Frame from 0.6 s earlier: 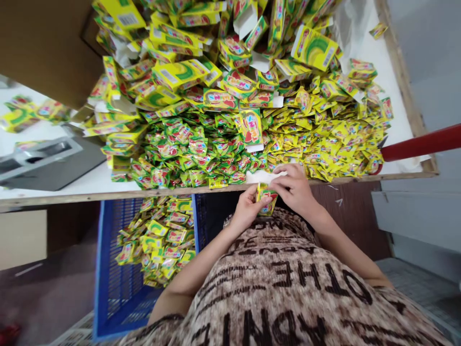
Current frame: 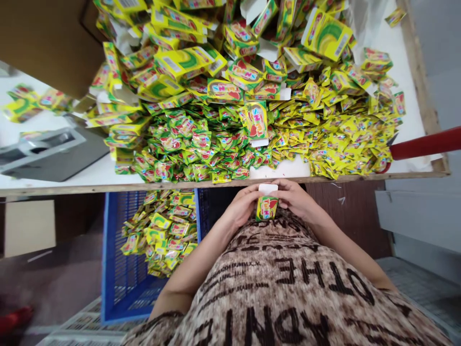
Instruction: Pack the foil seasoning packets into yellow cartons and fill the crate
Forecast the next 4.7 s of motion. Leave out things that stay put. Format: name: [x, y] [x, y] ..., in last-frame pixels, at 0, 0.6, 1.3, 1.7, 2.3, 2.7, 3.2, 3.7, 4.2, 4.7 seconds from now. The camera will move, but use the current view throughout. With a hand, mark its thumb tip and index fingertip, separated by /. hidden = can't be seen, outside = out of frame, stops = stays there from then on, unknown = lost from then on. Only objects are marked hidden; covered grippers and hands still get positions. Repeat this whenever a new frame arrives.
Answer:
yellow carton: [256, 122] [256, 122] [256, 122] [256, 122] [256, 122] [256, 122] [256, 122] [256, 122] [260, 127] [268, 170]
bunch of foil seasoning packets: hidden hidden hidden [269, 163] [288, 165] [281, 167] [286, 162] [284, 164] [299, 167] [288, 159]
right hand: [269, 192]/[268, 188] [269, 190]/[267, 190] [278, 146]/[278, 137] [265, 166]/[271, 156] [287, 164]/[292, 165] [277, 167]/[284, 168] [288, 164]/[293, 160] [285, 161]/[288, 163] [300, 165]/[302, 168] [287, 163]/[303, 169]

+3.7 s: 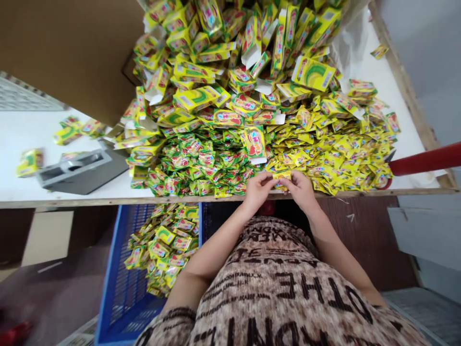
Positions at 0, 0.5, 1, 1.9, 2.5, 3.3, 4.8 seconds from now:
yellow carton: [255, 143] [258, 147] [267, 185] [269, 216] [266, 220] [268, 218] [266, 220]
bunch of foil seasoning packets: [280, 180] [295, 183] [283, 176] hidden hidden hidden hidden
left hand: [276, 176]/[273, 174] [258, 150]/[267, 140] [274, 194]/[268, 183] [275, 220]/[273, 208] [271, 218]/[271, 209] [271, 218]/[271, 209] [265, 208]/[265, 205]
right hand: [281, 178]/[285, 179] [295, 181]/[299, 184] [282, 179]/[297, 185] [273, 210]/[267, 207] [266, 207]/[269, 211] [270, 205]/[271, 202] [269, 207]/[266, 206]

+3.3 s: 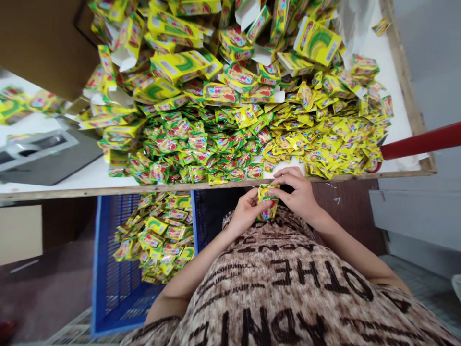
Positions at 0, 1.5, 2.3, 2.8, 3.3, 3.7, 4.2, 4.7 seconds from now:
bunch of foil seasoning packets: hidden hidden hidden hidden [256, 167] [257, 163] [263, 159] [278, 167]
left hand: [272, 203]/[271, 194] [264, 193]/[264, 190] unknown
right hand: [270, 189]/[272, 186] [269, 192]/[266, 191] [304, 140]/[300, 135] [306, 146]/[305, 141] [264, 166]/[263, 166] [258, 167]/[266, 168] [263, 164]/[269, 157] [274, 167]/[275, 162]

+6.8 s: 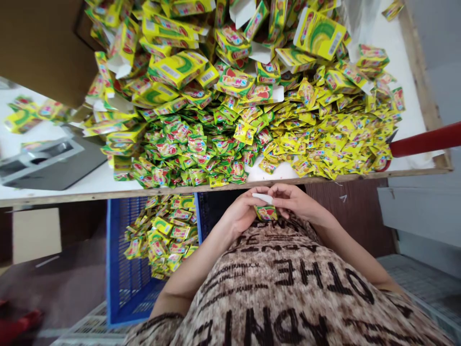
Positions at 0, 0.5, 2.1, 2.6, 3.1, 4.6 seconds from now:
yellow carton: [265, 209] [269, 206] [183, 208] hidden hidden hidden
yellow carton: [236, 82] [236, 82] [236, 82] [236, 82] [236, 82] [225, 74]
bunch of foil seasoning packets: hidden hidden [271, 166] [263, 160] [255, 152] [296, 167]
left hand: [267, 205]/[269, 191] [267, 190]/[266, 189] [176, 204]/[170, 203] unknown
right hand: [272, 204]/[271, 201] [272, 192]/[269, 189] [270, 164]/[279, 166] unknown

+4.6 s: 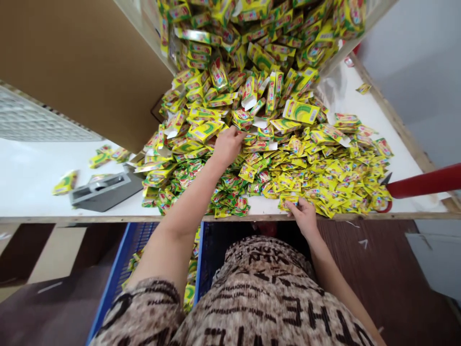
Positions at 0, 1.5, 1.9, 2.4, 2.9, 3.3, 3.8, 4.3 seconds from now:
yellow carton: [235, 136] [266, 197] [264, 200] stops
left hand: [239, 142]/[246, 134] [270, 206]/[268, 194] [270, 206]/[268, 197] [265, 199]/[269, 194] [268, 201]/[269, 197] [266, 192]/[267, 187] [267, 194]/[270, 190] [267, 195]/[270, 191]
right hand: [287, 203]/[296, 211] [273, 197]/[268, 197] [268, 202]/[267, 204] [268, 202]/[267, 198] [272, 201]/[272, 197] [269, 193]/[269, 190] [269, 193]/[271, 192] [269, 197]/[272, 192]

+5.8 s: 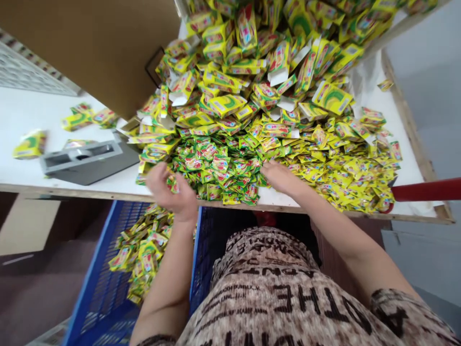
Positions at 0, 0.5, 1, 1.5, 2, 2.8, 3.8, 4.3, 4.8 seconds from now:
yellow carton: [279, 130] [278, 129] [286, 177] [286, 183] [284, 183] [278, 186] [277, 193] stops
bunch of foil seasoning packets: hidden [290, 192] [321, 171] [301, 175] [297, 176] hidden hidden hidden hidden
left hand: [180, 176]/[166, 166] [281, 141]/[278, 132] [282, 191]/[277, 174] [289, 191]/[278, 178] [284, 191]/[276, 179] [286, 191]/[283, 185] [279, 191]/[280, 183] [277, 177]/[277, 175] [278, 180]/[276, 177]
right hand: [269, 176]/[264, 178] [286, 194]/[286, 188] [317, 174]/[317, 171] [298, 174]/[295, 169] [296, 178]/[295, 173] [283, 180]/[280, 182] [284, 191]/[281, 191] [281, 180]/[278, 176] [280, 181]/[279, 178]

